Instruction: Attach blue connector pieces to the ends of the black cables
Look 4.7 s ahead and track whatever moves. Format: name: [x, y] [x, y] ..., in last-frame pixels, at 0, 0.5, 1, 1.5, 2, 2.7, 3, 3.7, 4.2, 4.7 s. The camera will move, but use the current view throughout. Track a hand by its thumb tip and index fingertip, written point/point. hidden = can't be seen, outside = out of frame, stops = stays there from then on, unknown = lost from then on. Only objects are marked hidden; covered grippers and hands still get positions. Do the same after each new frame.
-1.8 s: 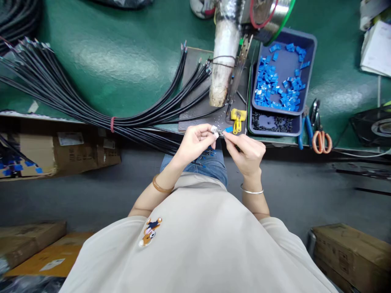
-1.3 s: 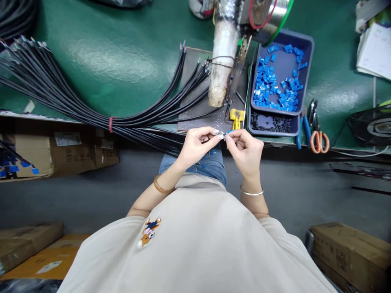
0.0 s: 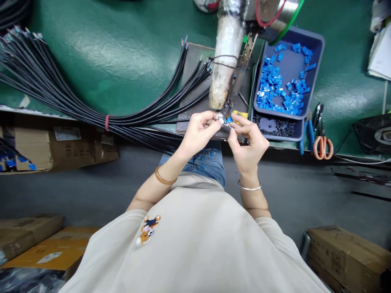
black cable: [209, 125] [208, 123] [208, 125] [209, 122] [209, 125] [209, 124] [209, 125] [207, 136] [207, 133] [209, 127]
blue connector piece: [229, 120] [229, 119] [228, 122] [229, 118] [229, 121] [229, 121] [229, 121] [226, 135] [229, 130] [229, 124]
thin solder wire: [252, 96] [251, 96] [251, 95] [251, 94] [252, 95] [251, 94] [251, 95] [250, 104] [250, 106] [252, 99]
left hand: [231, 120]/[223, 126] [232, 119]/[223, 126] [231, 123]/[222, 128] [232, 120]/[220, 127] [229, 123]/[219, 129] [223, 122]/[217, 129] [224, 124]/[219, 129] [226, 139]/[223, 139] [228, 133]/[223, 136] [231, 124]/[224, 130]
right hand: [232, 131]/[233, 136] [233, 131]/[233, 136] [232, 131]/[231, 135] [232, 129]/[230, 133] [231, 130]/[231, 133] [231, 129]/[230, 132] [231, 129]/[230, 133] [226, 136]/[228, 138] [250, 135]/[252, 130] [231, 132]/[230, 133]

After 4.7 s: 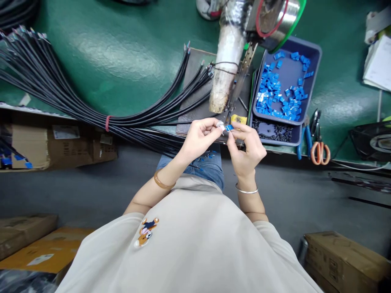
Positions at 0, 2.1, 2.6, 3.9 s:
black cable: [209, 130] [211, 140] [162, 143] [162, 143]
blue connector piece: [229, 128] [230, 146] [214, 147] [214, 147]
thin solder wire: [252, 104] [282, 134] [245, 118] [258, 127]
left hand: [231, 128]/[223, 134] [222, 136]/[221, 135] [213, 152]/[207, 151] [171, 113]/[165, 99]
right hand: [231, 135]/[230, 137] [326, 182]/[274, 156] [215, 147]/[214, 145] [271, 151]/[258, 151]

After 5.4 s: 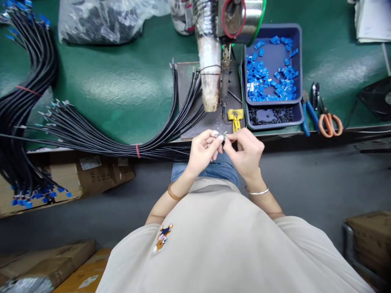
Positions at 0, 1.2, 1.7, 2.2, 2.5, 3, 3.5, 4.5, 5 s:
black cable: [214, 140] [217, 143] [217, 145] [217, 146] [230, 158] [214, 138] [218, 142] stops
thin solder wire: [243, 106] [244, 107] [243, 105] [248, 109] [262, 75] [265, 73] [264, 74] [239, 96] [238, 98]
small black plastic piece: hidden hidden hidden hidden hidden hidden [257, 113] [230, 135] [230, 137]
left hand: [225, 138]/[219, 142] [231, 147]/[229, 145] [232, 146]/[229, 146] [232, 148]/[230, 148] [239, 160]/[240, 163] [227, 138]/[224, 139] [232, 143]/[231, 143] [228, 137]/[224, 141] [229, 140]/[228, 143]
right hand: [227, 139]/[225, 143] [235, 142]/[234, 143] [244, 137]/[244, 140] [248, 136]/[244, 139] [272, 114]/[273, 117] [264, 113]/[266, 112] [258, 115]/[257, 114] [233, 133]/[232, 133] [233, 135]/[232, 134]

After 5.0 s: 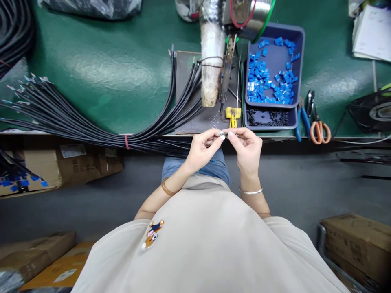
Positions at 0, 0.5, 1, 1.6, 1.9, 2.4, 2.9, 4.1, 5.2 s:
black cable: [213, 139] [211, 144] [212, 137] [209, 137] [210, 139] [210, 140] [208, 143] [211, 143] [202, 133]
thin solder wire: [238, 96] [242, 100] [241, 104] [242, 105] [242, 101] [242, 104] [241, 110] [247, 113] [276, 75]
small black plastic piece: [226, 135] [224, 140] [226, 133] [223, 136] [223, 138] [225, 139] [222, 143] [225, 142] [213, 126]
left hand: [225, 138]/[224, 141] [226, 148]/[222, 145] [225, 145]/[223, 137] [225, 137]/[220, 139] [227, 140]/[220, 142] [227, 142]/[219, 143] [225, 146]/[217, 148] [225, 146]/[223, 145] [213, 129]/[210, 131]
right hand: [229, 133]/[229, 132] [227, 141]/[228, 141] [252, 129]/[245, 129] [240, 135]/[234, 131] [225, 139]/[226, 140] [227, 139]/[226, 139] [227, 146]/[219, 142] [250, 139]/[251, 126] [281, 79]/[282, 83]

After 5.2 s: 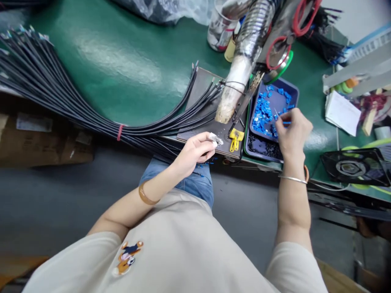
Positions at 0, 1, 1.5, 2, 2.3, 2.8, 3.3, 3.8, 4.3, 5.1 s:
black cable: [208, 145] [212, 144] [213, 140] [215, 136] [214, 135] [214, 137] [214, 138] [213, 138] [214, 136] [215, 134]
left hand: [220, 144]/[216, 145] [226, 146]/[222, 150] [227, 141]/[224, 145] [226, 139]/[223, 143] [225, 138]/[224, 142] [226, 138]/[224, 142] [226, 139]/[224, 143] [224, 141]/[222, 144] [228, 140]/[223, 143] [229, 139]/[227, 141]
right hand: [280, 119]/[280, 123] [237, 149]/[237, 150] [231, 149]/[232, 152] [232, 144]/[233, 148] [230, 144]/[232, 147] [231, 143]/[232, 145] [231, 143]/[232, 146] [230, 145]/[231, 148] [231, 143]/[232, 147] [232, 142]/[232, 144]

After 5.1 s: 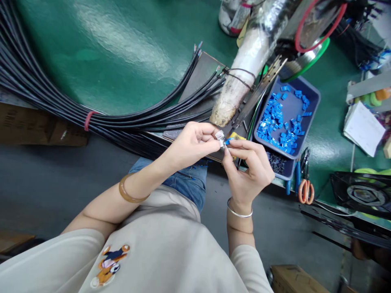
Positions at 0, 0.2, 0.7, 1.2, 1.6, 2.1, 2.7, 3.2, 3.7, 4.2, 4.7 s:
black cable: [208, 138] [207, 138] [207, 146] [205, 150] [203, 151] [200, 152] [203, 149] [206, 143] [205, 146] [205, 167] [161, 166]
blue connector piece: [227, 142] [224, 143] [224, 148] [223, 151] [222, 150] [221, 152] [222, 151] [228, 144] [225, 146] [227, 175] [217, 191]
left hand: [224, 147]/[222, 148] [222, 148]/[218, 150] [220, 151]/[216, 155] [217, 152]/[213, 156] [215, 151]/[218, 154] [214, 152]/[213, 156] [219, 152]/[215, 155] [221, 143]/[217, 146] [219, 146]/[215, 148] [216, 173]/[217, 174] [196, 197]/[198, 206]
right hand: [228, 151]/[227, 154] [226, 153]/[226, 158] [227, 154]/[225, 156] [224, 156]/[224, 158] [226, 156]/[224, 158] [226, 157]/[224, 158] [229, 156]/[225, 159] [229, 149]/[228, 156] [226, 154]/[224, 159] [251, 167]/[257, 172] [240, 178]/[242, 182]

